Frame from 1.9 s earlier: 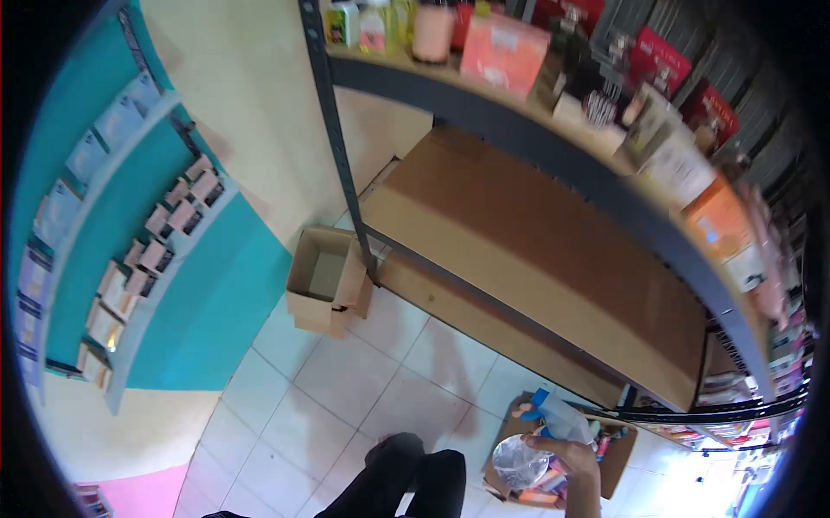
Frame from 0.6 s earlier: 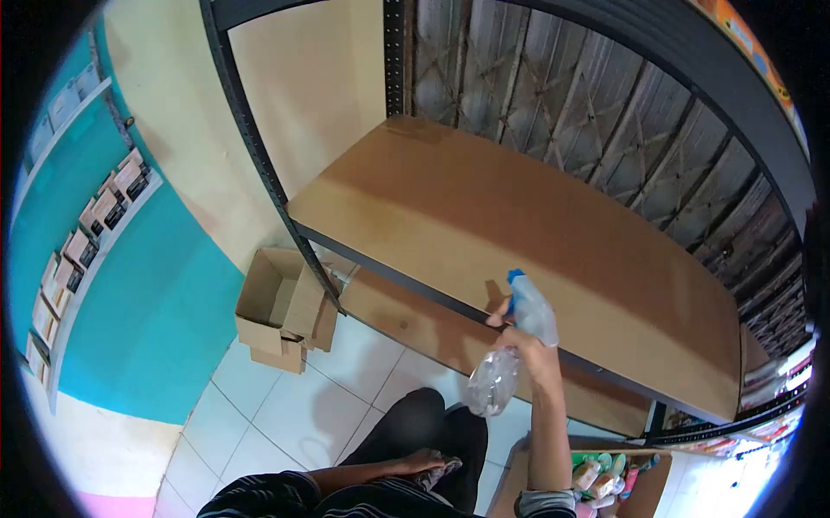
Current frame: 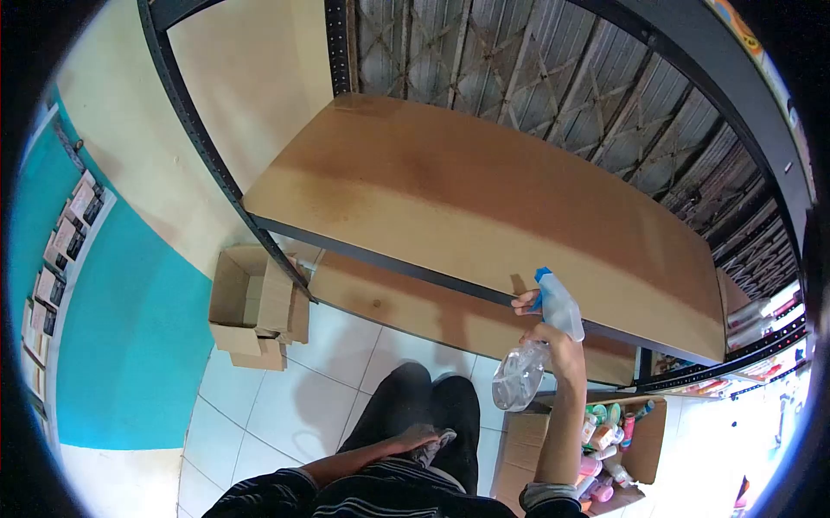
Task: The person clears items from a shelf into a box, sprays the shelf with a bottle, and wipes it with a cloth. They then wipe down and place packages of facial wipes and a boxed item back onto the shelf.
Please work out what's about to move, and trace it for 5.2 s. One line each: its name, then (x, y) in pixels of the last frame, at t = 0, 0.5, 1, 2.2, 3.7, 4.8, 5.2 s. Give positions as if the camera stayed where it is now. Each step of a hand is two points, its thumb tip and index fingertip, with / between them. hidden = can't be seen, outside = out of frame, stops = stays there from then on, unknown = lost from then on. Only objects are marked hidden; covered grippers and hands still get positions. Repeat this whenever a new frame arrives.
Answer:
clear spray bottle with blue nozzle: (537, 344) (554, 353) (571, 363) (621, 380) (691, 396) (446, 338) (410, 312)
right hand: (532, 337)/(530, 298) (546, 337)/(553, 303) (564, 341)/(578, 316) (610, 369)/(620, 348) (708, 385)/(709, 377) (462, 310)/(451, 279) (433, 265)/(431, 239)

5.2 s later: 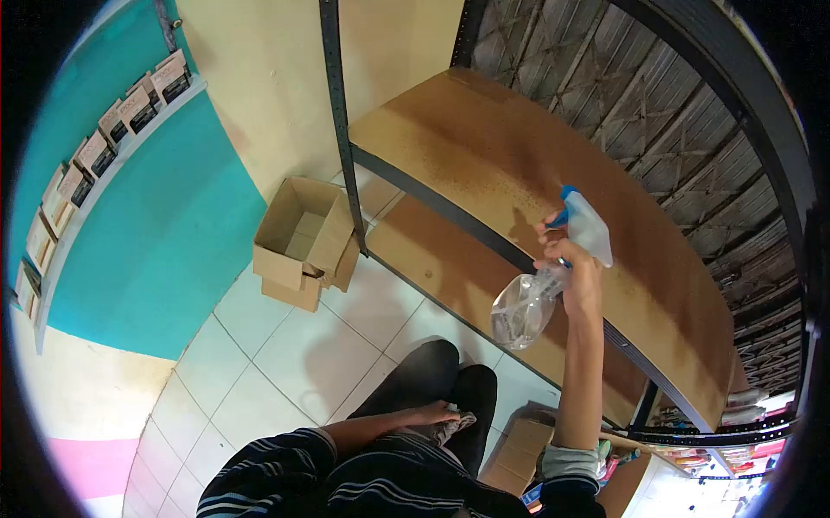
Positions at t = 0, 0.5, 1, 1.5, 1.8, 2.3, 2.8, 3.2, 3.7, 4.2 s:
clear spray bottle with blue nozzle: (547, 277) (577, 339) (615, 334) (615, 365) (643, 395) (541, 416) (508, 434) stops
gray cloth: (453, 422) (452, 423) (451, 423) (451, 421) (444, 421) (465, 398) (534, 354) (580, 342) (622, 293) (629, 284)
left hand: (459, 419)/(456, 422) (459, 418)/(455, 422) (459, 417)/(455, 420) (457, 416)/(454, 420) (454, 414)/(448, 415) (464, 379)/(464, 382) (511, 312)/(530, 334) (580, 269)/(559, 283) (645, 263)/(654, 249) (696, 263)/(693, 236)
right hand: (555, 246)/(555, 223) (587, 323)/(597, 280) (626, 313)/(631, 295) (624, 349)/(628, 328) (667, 384)/(674, 369) (543, 407)/(565, 406) (511, 447)/(539, 438) (602, 377)/(612, 360) (679, 312)/(690, 301) (632, 307)/(644, 284)

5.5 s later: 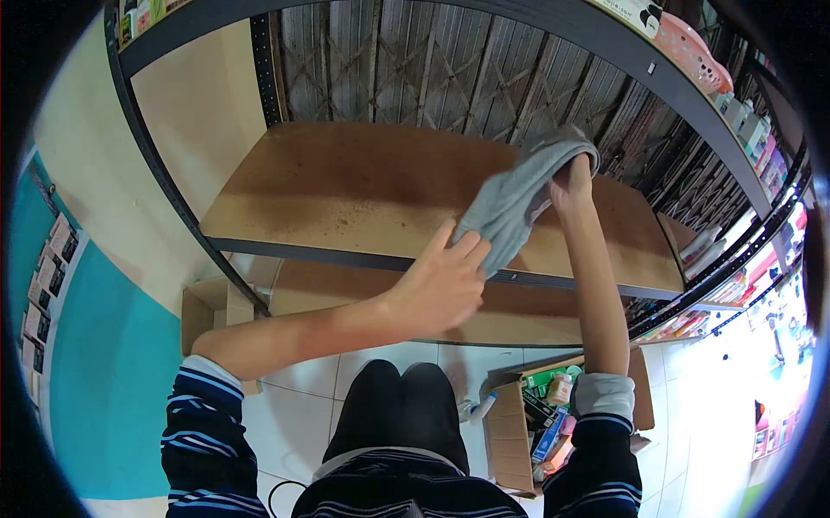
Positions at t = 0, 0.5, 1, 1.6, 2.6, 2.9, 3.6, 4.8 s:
gray cloth: (516, 201) (529, 203) (494, 212) (491, 192) (516, 215) (412, 209) (381, 198) (392, 177)
left hand: (473, 291)/(471, 269) (502, 219)/(506, 204) (445, 164)/(451, 174) (406, 171)/(420, 140) (314, 395)/(286, 397) (318, 395)/(285, 409) (321, 400)/(294, 417) unknown
right hand: (570, 133)/(553, 126) (546, 156)/(534, 145) (604, 172)/(585, 161) (596, 189)/(589, 183) (514, 212)/(533, 201) (420, 197)/(439, 176) (368, 196)/(380, 160) (373, 169)/(399, 157)

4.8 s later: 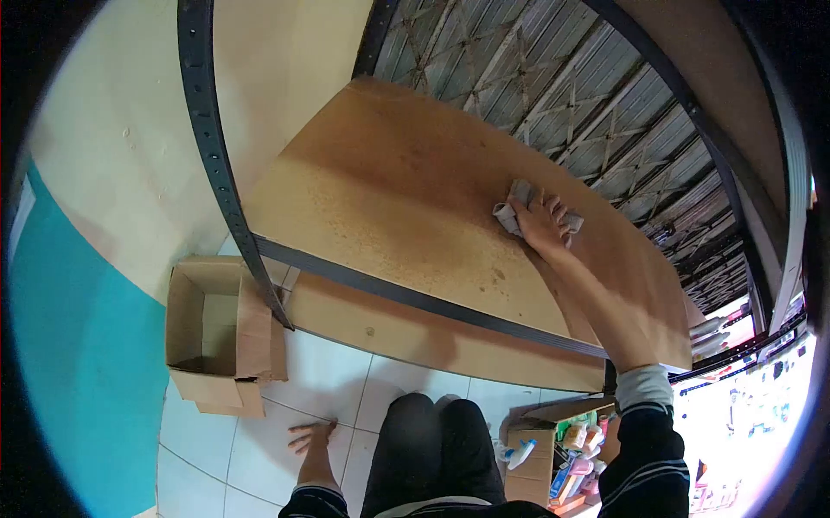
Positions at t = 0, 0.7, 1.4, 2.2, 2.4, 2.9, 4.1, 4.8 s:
gray cloth: (527, 212) (518, 188) (439, 141) (336, 113) (353, 105) (371, 125) (587, 282) (659, 336)
right hand: (514, 196)/(535, 189) (499, 176)/(513, 162) (419, 147)/(426, 130) (331, 117)/(335, 90) (338, 110)/(344, 84) (363, 135)/(365, 103) (589, 304)/(586, 289) (658, 336)/(665, 326)

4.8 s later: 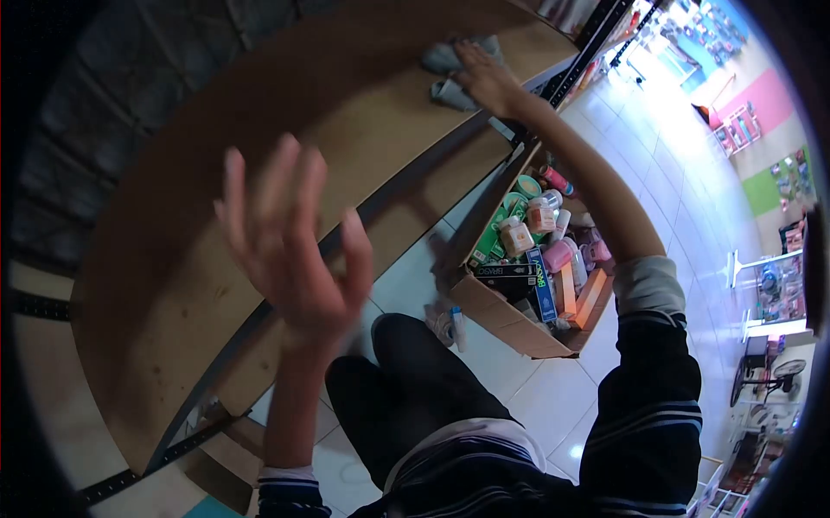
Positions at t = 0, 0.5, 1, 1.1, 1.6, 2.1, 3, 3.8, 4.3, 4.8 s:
gray cloth: (456, 70) (526, 32) (394, 9) (341, 25) (371, 108) (226, 263) (86, 335) (342, 119) (251, 188) (272, 165)
left hand: (352, 231)/(328, 178) (349, 161)/(302, 120) (347, 163)/(295, 125) (346, 162)/(294, 124) (317, 332)/(283, 305) (343, 442)/(343, 470) (337, 426)/(342, 466) (343, 430)/(335, 450) (333, 427)/(315, 432) (332, 409)/(310, 400)
right hand: (450, 75)/(453, 50) (516, 31)/(532, 21) (373, 15)/(385, 4) (324, 34)/(331, 21) (385, 132)/(358, 93) (227, 308)/(182, 262) (83, 350)/(73, 333) (287, 146)/(283, 105) (236, 213)/(237, 163) (521, 336)/(528, 323)

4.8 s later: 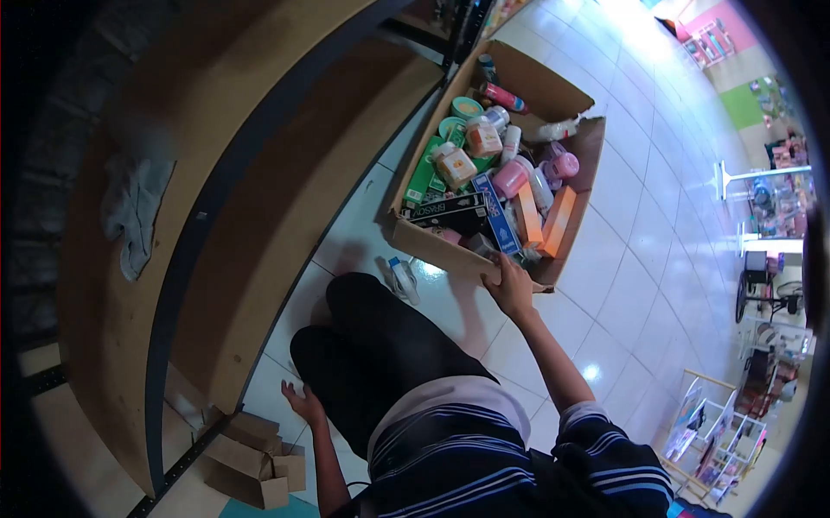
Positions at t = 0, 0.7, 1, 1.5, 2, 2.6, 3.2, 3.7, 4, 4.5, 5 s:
clear spray bottle with blue nozzle: (401, 280) (401, 280) (401, 280) (344, 294) (279, 417) (280, 433) (276, 442) stops
white and red facial wipes pack: hidden hidden hidden hidden hidden hidden hidden hidden (510, 231) (502, 249) (275, 377)
left hand: (306, 386)/(283, 380) (329, 353)/(303, 338) (334, 354)/(308, 339) (355, 339)/(332, 316) (272, 432)/(274, 432) (274, 436)/(247, 442) (304, 407)/(267, 400) (308, 398)/(272, 391) (301, 398)/(266, 391) (327, 366)/(292, 347) (236, 373)/(247, 357)
right hand: (485, 270)/(490, 254) (474, 271)/(476, 269) (437, 263)/(446, 247) (347, 331)/(323, 310) (343, 411)/(317, 398) (509, 227)/(519, 217) (529, 241)/(522, 225) (513, 232)/(515, 209) (519, 239)/(520, 229) (516, 244)/(521, 236) (259, 328)/(248, 282)

